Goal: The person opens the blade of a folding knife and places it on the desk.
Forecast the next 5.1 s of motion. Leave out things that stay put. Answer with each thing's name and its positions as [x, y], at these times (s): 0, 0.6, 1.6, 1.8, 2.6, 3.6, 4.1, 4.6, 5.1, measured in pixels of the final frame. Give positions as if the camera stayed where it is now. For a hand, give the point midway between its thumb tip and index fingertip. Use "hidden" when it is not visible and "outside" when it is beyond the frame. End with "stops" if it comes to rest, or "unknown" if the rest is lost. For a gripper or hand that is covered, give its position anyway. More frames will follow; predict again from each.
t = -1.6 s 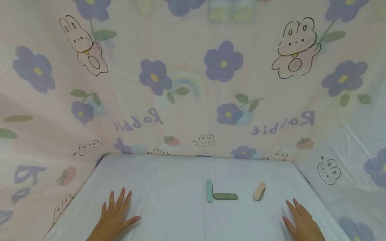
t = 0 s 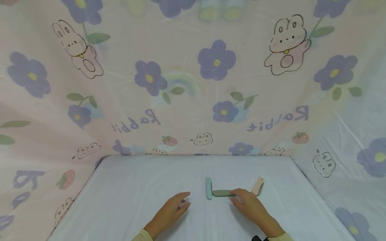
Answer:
left hand: [192, 200] [205, 195] [208, 187] [209, 187] [211, 187] [206, 185] [204, 188] stops
right hand: [233, 198] [219, 188] [215, 186] [214, 187] [214, 187] [208, 186] stops

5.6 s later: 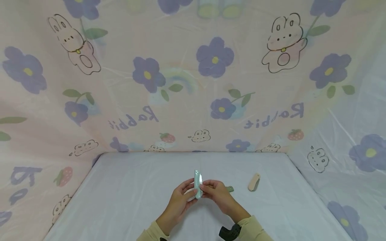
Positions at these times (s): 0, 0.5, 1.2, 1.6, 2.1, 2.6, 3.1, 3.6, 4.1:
light teal folding knife: [198, 184] [198, 185] [195, 189] [193, 194] [192, 200] [192, 205] [192, 210] [193, 216] [195, 222]
left hand: [197, 185] [197, 187] [193, 192] [192, 197] [189, 203] [188, 208] [187, 212] [187, 218] [188, 223]
right hand: [201, 187] [202, 188] [205, 191] [206, 194] [206, 201] [208, 207] [209, 212] [211, 217] [212, 223]

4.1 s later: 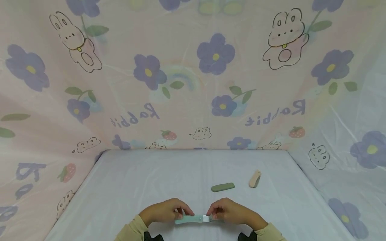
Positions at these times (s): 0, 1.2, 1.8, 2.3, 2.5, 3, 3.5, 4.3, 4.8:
light teal folding knife: [195, 218] [192, 202] [191, 184] [190, 174] [191, 173] stops
left hand: [189, 219] [184, 196] [182, 181] [182, 172] [182, 169] [183, 170] [184, 171] [183, 171] [188, 168]
right hand: [212, 219] [214, 203] [211, 184] [209, 175] [210, 173] [209, 174] [210, 174] [210, 173] [224, 173]

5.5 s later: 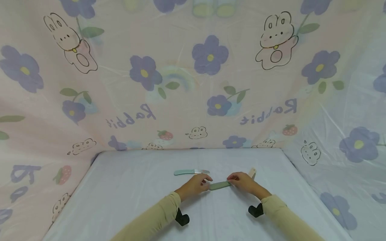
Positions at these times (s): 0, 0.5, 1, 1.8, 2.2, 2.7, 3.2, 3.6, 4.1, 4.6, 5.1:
olive green folding knife: [220, 185] [220, 185] [220, 187] [216, 179] [215, 178] [209, 181] [205, 182] [205, 183] [204, 182] [203, 183] [200, 183]
left hand: [213, 186] [217, 190] [216, 192] [214, 186] [214, 185] [208, 188] [206, 190] [205, 190] [203, 189] [200, 190] [194, 190]
right hand: [230, 182] [230, 184] [229, 186] [224, 173] [220, 175] [211, 181] [208, 185] [208, 186] [210, 187] [210, 190] [212, 189]

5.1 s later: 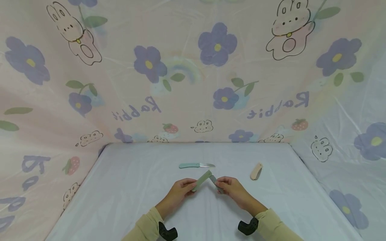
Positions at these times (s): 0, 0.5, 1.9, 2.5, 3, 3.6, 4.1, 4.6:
olive green folding knife: [204, 178] [202, 180] [200, 198] [201, 195] [201, 192] [201, 186] [200, 178] [198, 175]
left hand: [199, 185] [193, 184] [188, 197] [187, 194] [185, 192] [185, 186] [184, 178] [182, 174]
right hand: [217, 184] [218, 184] [217, 199] [217, 197] [220, 194] [221, 189] [219, 179] [219, 175]

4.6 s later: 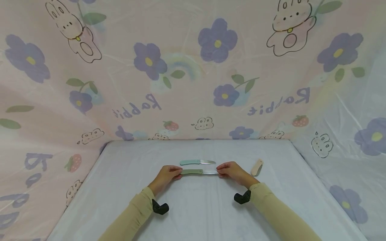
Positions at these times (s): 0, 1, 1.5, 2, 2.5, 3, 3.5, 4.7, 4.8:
left hand: [183, 171] [181, 169] [178, 168] [189, 167] [219, 169] [247, 169] [253, 167] [251, 172] [251, 172]
right hand: [220, 172] [220, 169] [226, 170] [248, 164] [267, 167] [271, 171] [268, 171] [262, 171] [261, 171]

